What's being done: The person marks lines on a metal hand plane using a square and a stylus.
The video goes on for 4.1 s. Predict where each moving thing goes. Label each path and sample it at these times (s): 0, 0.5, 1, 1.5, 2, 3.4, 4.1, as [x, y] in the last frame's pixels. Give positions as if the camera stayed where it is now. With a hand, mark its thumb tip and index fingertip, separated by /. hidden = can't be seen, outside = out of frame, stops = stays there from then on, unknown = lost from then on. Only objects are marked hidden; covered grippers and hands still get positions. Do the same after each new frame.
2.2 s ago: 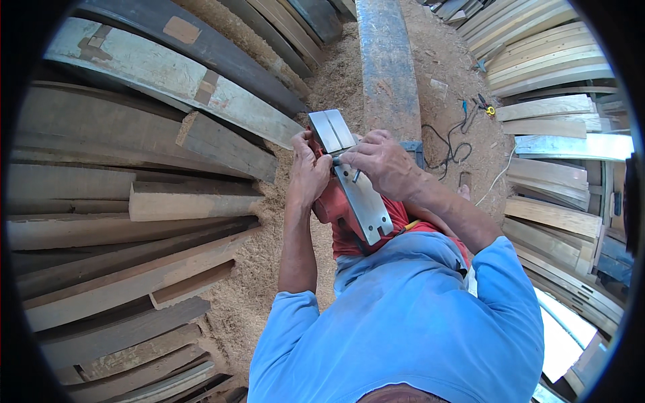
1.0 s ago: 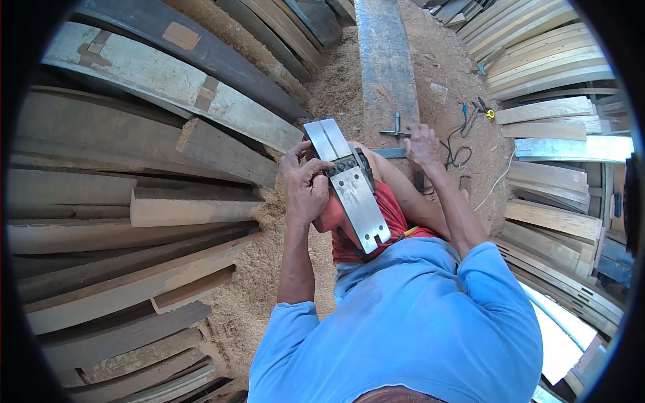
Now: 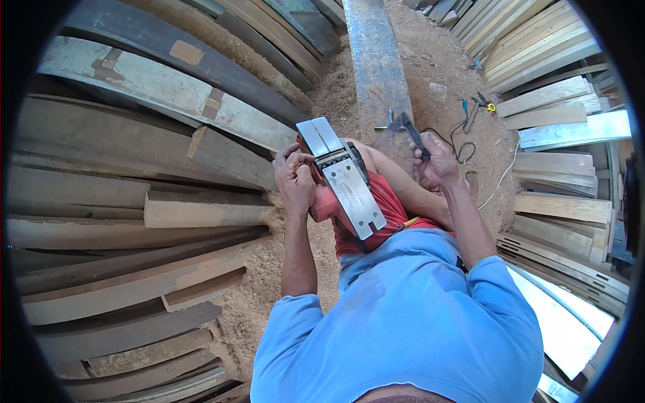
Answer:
try square with dark handle: [408, 125] [392, 152] [415, 192] [360, 223] [339, 224] [364, 207] [363, 207]
right hand: [423, 134]/[420, 138] [407, 154]/[401, 136] [460, 152]/[458, 148] [416, 200]/[414, 194] [395, 217]/[395, 208] [414, 202]/[413, 197] [413, 204]/[413, 199]

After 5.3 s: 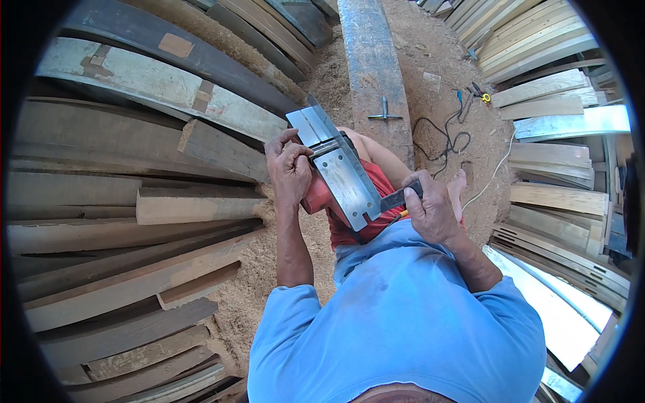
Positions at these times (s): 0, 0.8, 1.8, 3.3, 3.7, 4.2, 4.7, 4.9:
metal T-handle socket wrench: [385, 113] [385, 113] [385, 113] [348, 141] [344, 142] [352, 127] [352, 140] [349, 143]
try square with dark handle: [370, 191] [371, 193] [379, 139] [348, 115] stops
left hand: [298, 158]/[308, 150] [299, 157]/[309, 151] [305, 155]/[286, 133] [317, 149]/[297, 125] [314, 150]/[297, 125] [301, 158]/[298, 140] [300, 164]/[308, 153] [299, 162]/[308, 153]
right hand: [409, 191]/[409, 183] [410, 195]/[409, 188] [408, 133]/[412, 131] [360, 142]/[361, 144] [356, 150]/[355, 141] [364, 133]/[356, 124] [363, 149]/[353, 130] [362, 154]/[351, 136]

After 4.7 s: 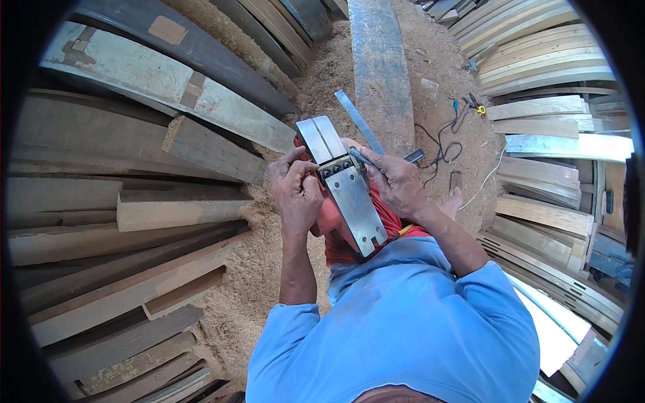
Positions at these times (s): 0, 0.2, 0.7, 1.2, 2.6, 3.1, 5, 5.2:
metal T-handle socket wrench: [365, 160] [362, 164] [359, 162] [360, 159] [359, 162] [387, 125] [389, 134] [389, 134]
try square with dark handle: [371, 139] [371, 139] [371, 139] [371, 139] [371, 139] [371, 139] [384, 220] [385, 220]
left hand: [303, 179]/[313, 168] [303, 178]/[313, 167] [304, 177]/[313, 167] [303, 178]/[313, 167] [317, 166]/[300, 148] [303, 165]/[296, 149] [305, 174]/[314, 165] [307, 175]/[315, 168]
right hand: [373, 169]/[364, 148] [371, 173]/[362, 153] [370, 171]/[360, 153] [371, 169]/[362, 149] [361, 170]/[358, 167] [387, 134]/[384, 129] [423, 214]/[420, 206] [422, 214]/[419, 207]

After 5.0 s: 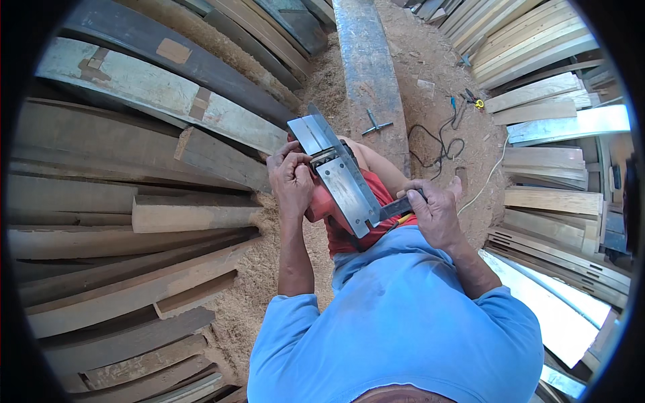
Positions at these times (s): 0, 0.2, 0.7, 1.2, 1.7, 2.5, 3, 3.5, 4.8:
try square with dark handle: [369, 197] [369, 197] [371, 197] [370, 195] [369, 196] [347, 214] [347, 214] [347, 218] [369, 143]
left hand: [300, 168]/[307, 159] [302, 169]/[309, 162] [295, 168]/[305, 160] [295, 168]/[305, 159] [296, 167]/[307, 161] [296, 166]/[308, 159] [296, 166]/[307, 158] [298, 166]/[309, 159] [308, 162]/[291, 145]
right hand: [411, 192]/[408, 186] [410, 193]/[407, 187] [411, 193]/[408, 186] [410, 192]/[407, 186] [409, 192]/[406, 185] [395, 213]/[389, 207] [393, 217]/[387, 212] [392, 221]/[386, 215] [397, 141]/[399, 133]

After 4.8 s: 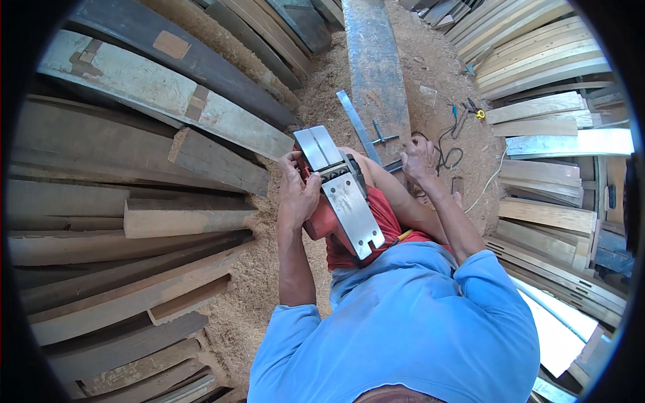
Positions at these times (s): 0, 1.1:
metal T-handle socket wrench: [382, 136] [351, 163]
try square with dark handle: [373, 152] [358, 133]
right hand: [401, 152]/[404, 144] [355, 166]/[351, 162]

